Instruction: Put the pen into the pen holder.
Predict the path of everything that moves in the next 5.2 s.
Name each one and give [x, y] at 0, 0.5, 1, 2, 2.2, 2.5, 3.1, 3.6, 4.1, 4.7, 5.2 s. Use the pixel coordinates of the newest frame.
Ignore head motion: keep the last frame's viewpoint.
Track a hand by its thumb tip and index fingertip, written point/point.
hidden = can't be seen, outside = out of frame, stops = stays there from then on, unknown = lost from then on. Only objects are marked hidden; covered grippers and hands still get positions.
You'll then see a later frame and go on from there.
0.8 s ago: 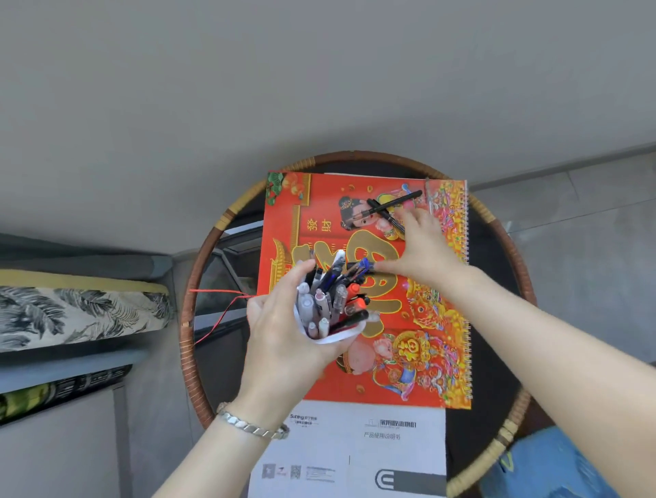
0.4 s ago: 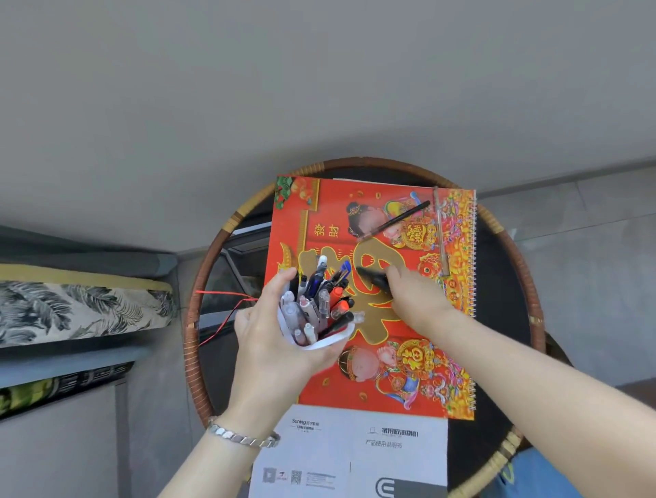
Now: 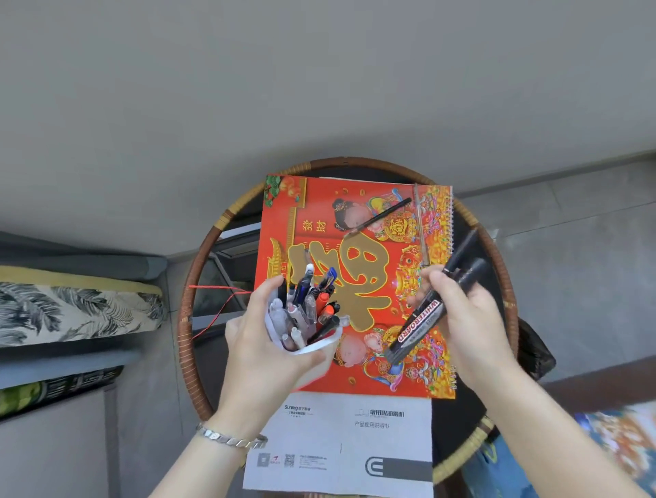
white pen holder with pens: [304, 323] [332, 373] [345, 387] [355, 364] [359, 358] [360, 347] [340, 299] [322, 248] [287, 267] [315, 295] [342, 320]
thick black marker: [435, 312] [421, 372] [456, 380] [481, 343] [431, 333] [397, 327] [364, 300] [348, 248] [313, 265] hidden hidden
black capped pen: [447, 269] [427, 339] [419, 349] [395, 343] hidden hidden hidden hidden hidden hidden hidden
thin black pen: [379, 217] [379, 217] [379, 217] [379, 217] [379, 217] [379, 217] [379, 217] [379, 217] [377, 235] [371, 288] hidden
translucent yellowish pen: [420, 224] [420, 224] [420, 224] [420, 224] [420, 224] [420, 224] [420, 224] [406, 196] [348, 226] [396, 266] [354, 313]
left hand: [331, 346]/[289, 272] [372, 391]/[330, 314] [380, 405]/[331, 311] [390, 389]/[344, 294] [405, 387]/[349, 288] [411, 374]/[351, 276] [376, 328]/[327, 239] [359, 279]/[310, 203] [325, 292]/[276, 221] unknown
right hand: [429, 270]/[418, 275] [390, 343]/[377, 330] [384, 357]/[459, 305] [521, 293]/[525, 290] [445, 286]/[451, 286] [384, 314]/[380, 276] [420, 244]/[410, 230] [408, 219]/[411, 211] [357, 237]/[364, 237] [365, 298]/[357, 296] [357, 326]/[358, 288]

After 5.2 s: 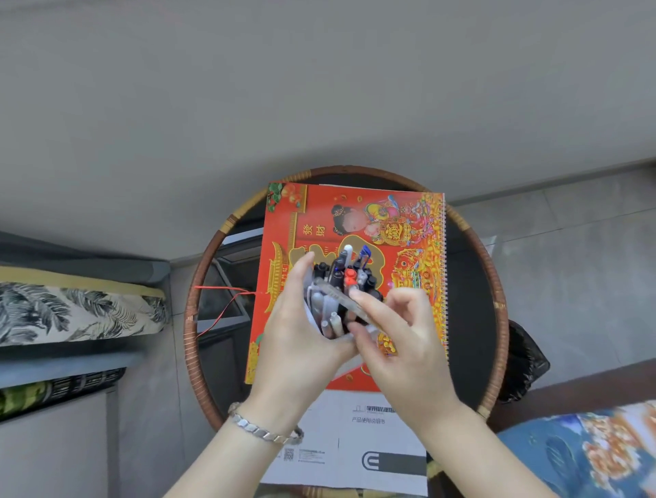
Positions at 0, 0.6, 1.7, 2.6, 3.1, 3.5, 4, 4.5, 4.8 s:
white pen holder with pens: [338, 313] [314, 327] [314, 338] [265, 315] [234, 327] [296, 329] [348, 341] [358, 337] [362, 324]
thick black marker: hidden [339, 313] hidden [289, 316] [258, 325] [321, 327] [376, 356] [383, 354] [385, 336]
translucent yellowish pen: [348, 305] [413, 307] hidden hidden hidden hidden hidden hidden hidden
clear gray pen: [308, 268] [308, 268] [308, 268] [308, 268] [302, 272] [401, 290] [412, 297] [405, 346] hidden
left hand: [373, 333]/[321, 249] [346, 349]/[293, 265] [346, 373]/[311, 286] [291, 338]/[254, 264] [270, 343]/[225, 282] [331, 352]/[286, 275] [366, 387]/[340, 295] [375, 371]/[352, 284] [401, 367]/[357, 280]
right hand: [352, 318]/[353, 283] [419, 315]/[412, 304] [333, 298]/[331, 251] [355, 281]/[351, 273] [308, 293]/[307, 288] [399, 282]/[385, 296] [383, 318]/[387, 303] [419, 345]/[404, 320] [411, 341]/[402, 302]

